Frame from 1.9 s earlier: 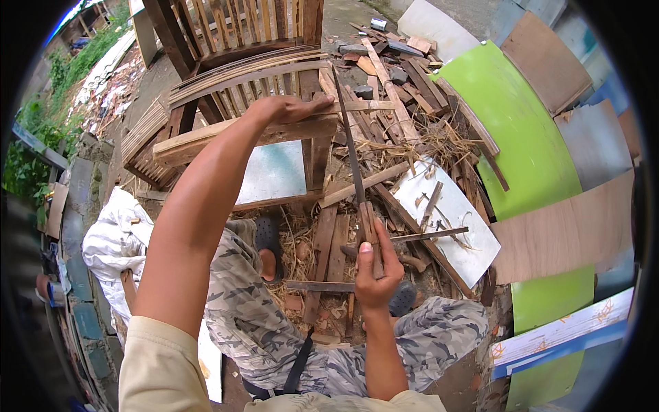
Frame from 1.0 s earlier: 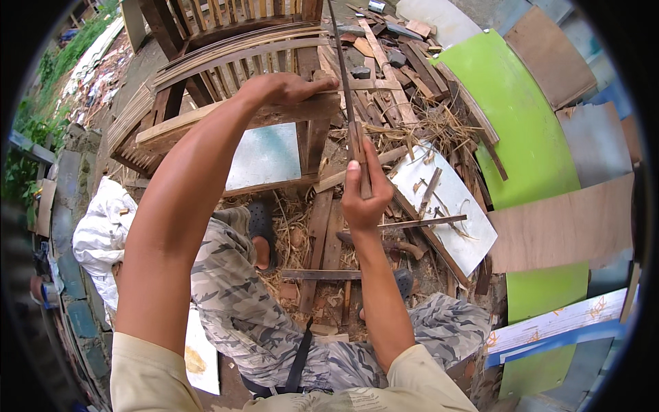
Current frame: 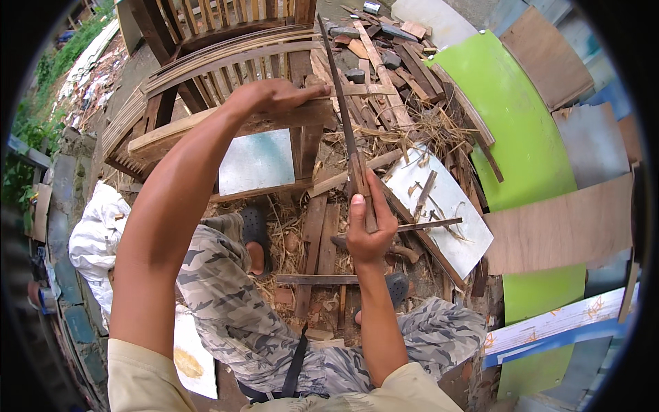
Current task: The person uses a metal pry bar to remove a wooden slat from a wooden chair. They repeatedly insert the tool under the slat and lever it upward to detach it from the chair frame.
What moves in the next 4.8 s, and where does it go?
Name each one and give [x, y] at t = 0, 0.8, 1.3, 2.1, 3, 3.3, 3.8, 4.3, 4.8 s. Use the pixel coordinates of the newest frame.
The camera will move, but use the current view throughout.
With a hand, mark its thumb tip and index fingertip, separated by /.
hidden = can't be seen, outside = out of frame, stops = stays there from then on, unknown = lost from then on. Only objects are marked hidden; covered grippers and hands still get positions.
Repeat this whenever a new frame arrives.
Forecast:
hand saw with wooden handle: [349, 139] [344, 137] [350, 111] [337, 206] [360, 207] [347, 168] [348, 191] stops
left hand: [333, 92]/[290, 118] [334, 91]/[290, 111] [339, 93]/[300, 108] [331, 88]/[290, 105] [331, 90]/[291, 114] [329, 89]/[286, 117] [331, 89]/[284, 118] [332, 92]/[288, 115] [326, 88]/[285, 109]
right hand: [356, 208]/[371, 182] [356, 207]/[369, 180] [361, 185]/[373, 159] [341, 275]/[354, 250] [364, 279]/[381, 254] [354, 234]/[368, 210] [352, 257]/[368, 234] [354, 268]/[367, 245] [357, 261]/[372, 236]

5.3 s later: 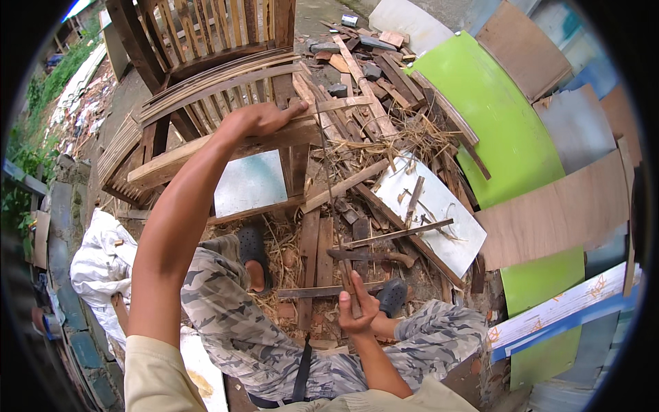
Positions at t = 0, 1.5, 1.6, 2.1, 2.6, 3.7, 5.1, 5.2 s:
hand saw with wooden handle: [335, 216] [373, 208] [367, 197] [348, 178] [349, 180] [339, 200] [350, 215] [343, 192]
thin light wooden slat: [307, 109] [297, 107] [293, 112] [298, 115] [296, 115] [304, 117] [311, 115] [305, 114]
left hand: [312, 106]/[276, 126] [297, 103]/[268, 106] [300, 113]/[268, 121] [297, 109]/[265, 130] [297, 101]/[263, 126] [305, 113]/[270, 134] [315, 114]/[277, 130] [313, 111]/[277, 128]
right hand: [344, 294]/[356, 272] [390, 285]/[404, 259] [388, 276]/[399, 249] [367, 250]/[376, 225] [363, 249]/[374, 223] [353, 275]/[363, 251] [365, 287]/[372, 263] [364, 262]/[372, 237]

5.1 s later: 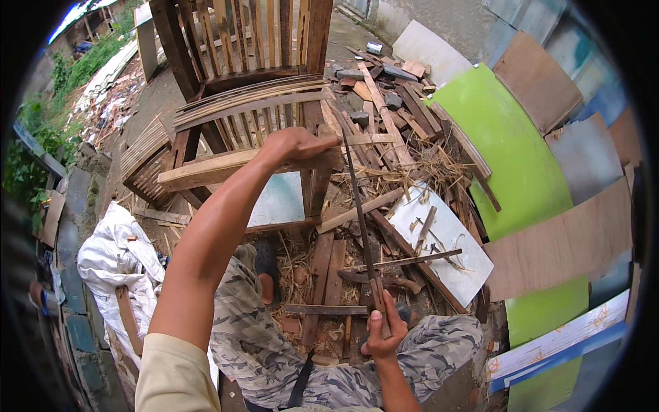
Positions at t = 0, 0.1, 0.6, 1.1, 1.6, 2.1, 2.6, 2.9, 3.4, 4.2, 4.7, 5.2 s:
hand saw with wooden handle: [364, 237] [360, 215] [366, 203] [361, 185] [391, 228] [394, 228] [395, 227] [390, 228] [359, 221] [359, 211] [362, 216] [367, 225]
thin light wooden slat: [336, 141] [330, 140] [335, 139] [336, 138] [330, 141] [330, 138] [328, 138] [328, 138] [316, 139] [331, 145] stops
left hand: [339, 140]/[303, 152] [338, 138]/[303, 150] [338, 135]/[308, 142] [340, 138]/[311, 143] [333, 133]/[300, 143] [326, 153]/[329, 128] [322, 153]/[328, 144] [323, 157]/[321, 148] [311, 131]/[275, 152] [340, 148]/[302, 157] [337, 137]/[307, 158] [339, 136]/[305, 154]
right hand: [372, 304]/[381, 283] [374, 280]/[383, 258] [382, 263]/[387, 241] [383, 253]/[389, 229] [407, 311]/[414, 286] [395, 294]/[405, 273] [395, 299]/[407, 276] [392, 299]/[403, 276] [375, 300]/[384, 278] [375, 299]/[385, 277] [380, 299]/[389, 278] [380, 289]/[387, 266]

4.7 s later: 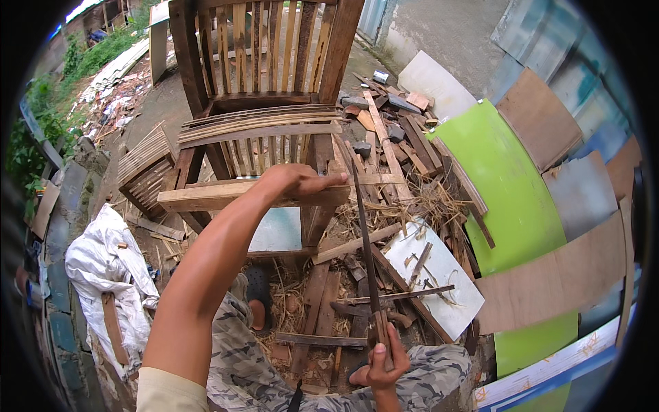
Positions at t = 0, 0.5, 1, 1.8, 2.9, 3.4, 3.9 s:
hand saw with wooden handle: [368, 257] [373, 268] [373, 253] [366, 291] [377, 300] stops
left hand: [351, 178]/[315, 193] [352, 176]/[314, 188] [350, 178]/[314, 189] [347, 180]/[310, 187] [343, 193]/[347, 170] [340, 193]/[347, 173] [346, 181]/[344, 164]
right hand: [379, 339]/[389, 319] [381, 330]/[389, 308] [383, 324]/[391, 302] [372, 356]/[379, 339] [376, 333]/[385, 320] [374, 335]/[380, 321] [371, 335]/[378, 320]

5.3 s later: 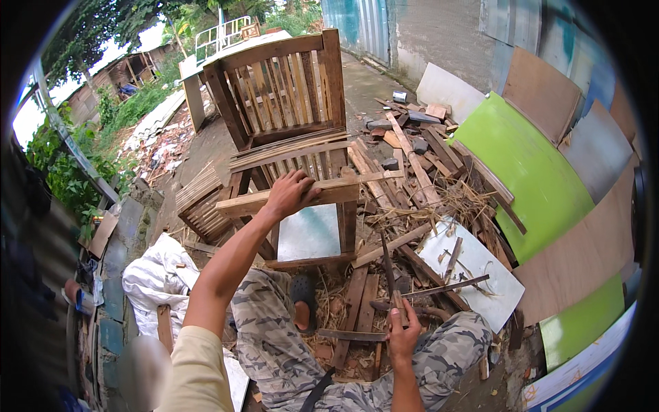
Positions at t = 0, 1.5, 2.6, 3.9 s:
hand saw with wooden handle: [390, 278] [401, 250] [373, 226] [382, 251]
thin light wooden slat: [332, 182] [352, 180] [358, 181] [363, 183]
left hand: [319, 192]/[312, 183] [355, 177]/[328, 180] [360, 177]/[342, 192] [363, 179]/[340, 192]
right hand: [396, 310]/[401, 299] [408, 315]/[418, 297] [383, 280]/[394, 262] [389, 305]/[399, 285]

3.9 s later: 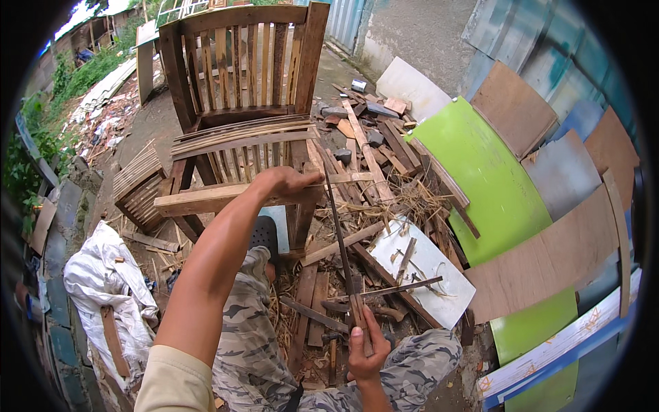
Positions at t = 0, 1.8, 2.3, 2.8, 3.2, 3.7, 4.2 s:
hand saw with wooden handle: [345, 263] [346, 264] [337, 243] [341, 264] [342, 269] [340, 249] [337, 215]
left hand: [321, 176]/[292, 188] [316, 175]/[277, 187] [325, 180]/[297, 192] [325, 183]/[287, 190] [326, 183]/[288, 189] [324, 181]/[289, 189] [324, 180]/[291, 182]
right hand: [356, 321]/[364, 299] [358, 334]/[366, 313] [346, 299]/[357, 276] [353, 334]/[362, 313] [352, 334]/[362, 313] [350, 312]/[359, 290] [348, 256]/[355, 239]

